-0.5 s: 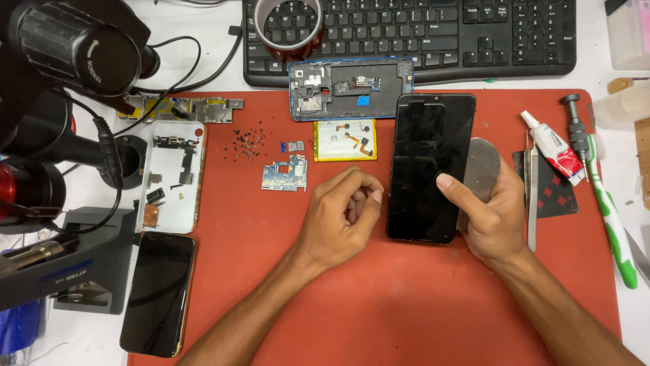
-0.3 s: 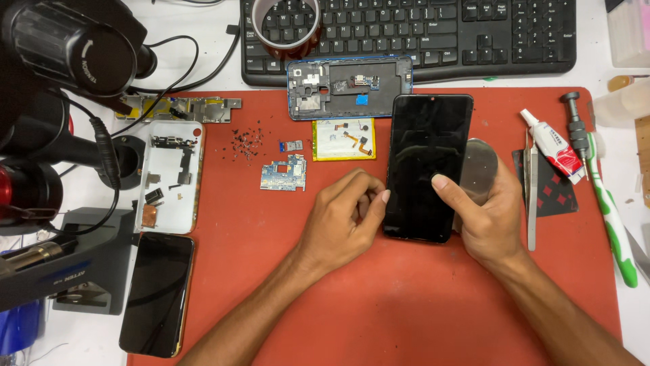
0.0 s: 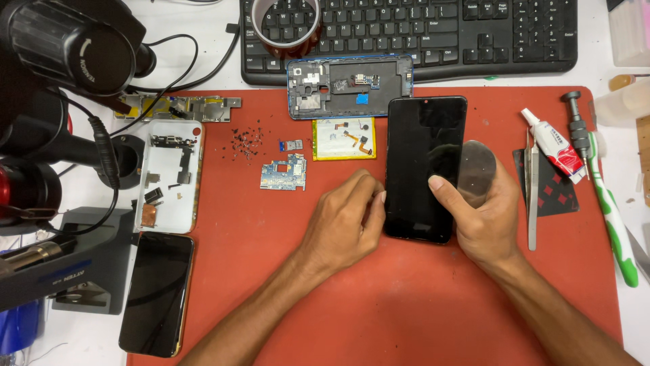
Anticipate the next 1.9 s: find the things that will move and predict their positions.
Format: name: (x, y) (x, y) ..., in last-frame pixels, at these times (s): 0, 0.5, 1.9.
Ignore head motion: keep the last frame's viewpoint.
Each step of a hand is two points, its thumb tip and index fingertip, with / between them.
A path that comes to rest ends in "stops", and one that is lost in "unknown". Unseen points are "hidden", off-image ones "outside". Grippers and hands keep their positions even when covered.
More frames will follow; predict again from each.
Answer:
black smartphone with notched screen: (425, 170) (415, 184) (405, 147)
thin metal pry tool: (474, 180) (467, 181) (517, 162)
left hand: (383, 197)/(383, 199) (347, 174)/(350, 187) (343, 164)/(350, 149)
right hand: (436, 179)/(449, 171) (435, 191)/(446, 180) (514, 138)/(498, 150)

